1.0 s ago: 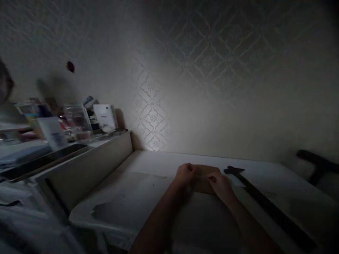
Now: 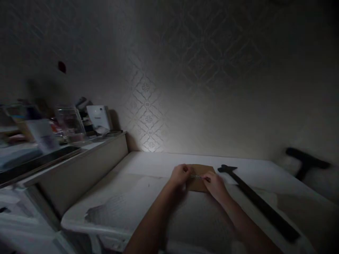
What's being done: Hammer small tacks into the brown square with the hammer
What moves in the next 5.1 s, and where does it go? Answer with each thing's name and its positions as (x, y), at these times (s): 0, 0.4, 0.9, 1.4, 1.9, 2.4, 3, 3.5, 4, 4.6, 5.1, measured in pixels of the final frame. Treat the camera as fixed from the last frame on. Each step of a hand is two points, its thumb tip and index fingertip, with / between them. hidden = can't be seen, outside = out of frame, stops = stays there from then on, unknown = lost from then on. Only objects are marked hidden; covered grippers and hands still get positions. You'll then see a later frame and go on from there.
dark long-handled hammer: (251, 194) (251, 194) (244, 188) (233, 185) (234, 184) stops
left hand: (189, 171)/(190, 173) (189, 171)/(189, 172) (197, 195)/(188, 170) (196, 188)/(187, 169) stops
right hand: (204, 178)/(200, 180) (216, 176)/(212, 168) (235, 181)/(234, 180) (220, 177)/(216, 168) stops

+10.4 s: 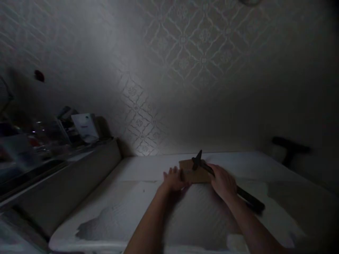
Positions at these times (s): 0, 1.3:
dark long-handled hammer: (224, 179) (252, 174)
right hand: (212, 173)/(207, 164) (240, 165)/(241, 159)

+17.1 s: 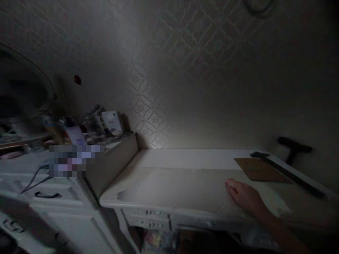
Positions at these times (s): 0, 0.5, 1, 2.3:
right hand: (229, 186)/(226, 185) (243, 177)/(241, 172) (240, 179)/(238, 178) unknown

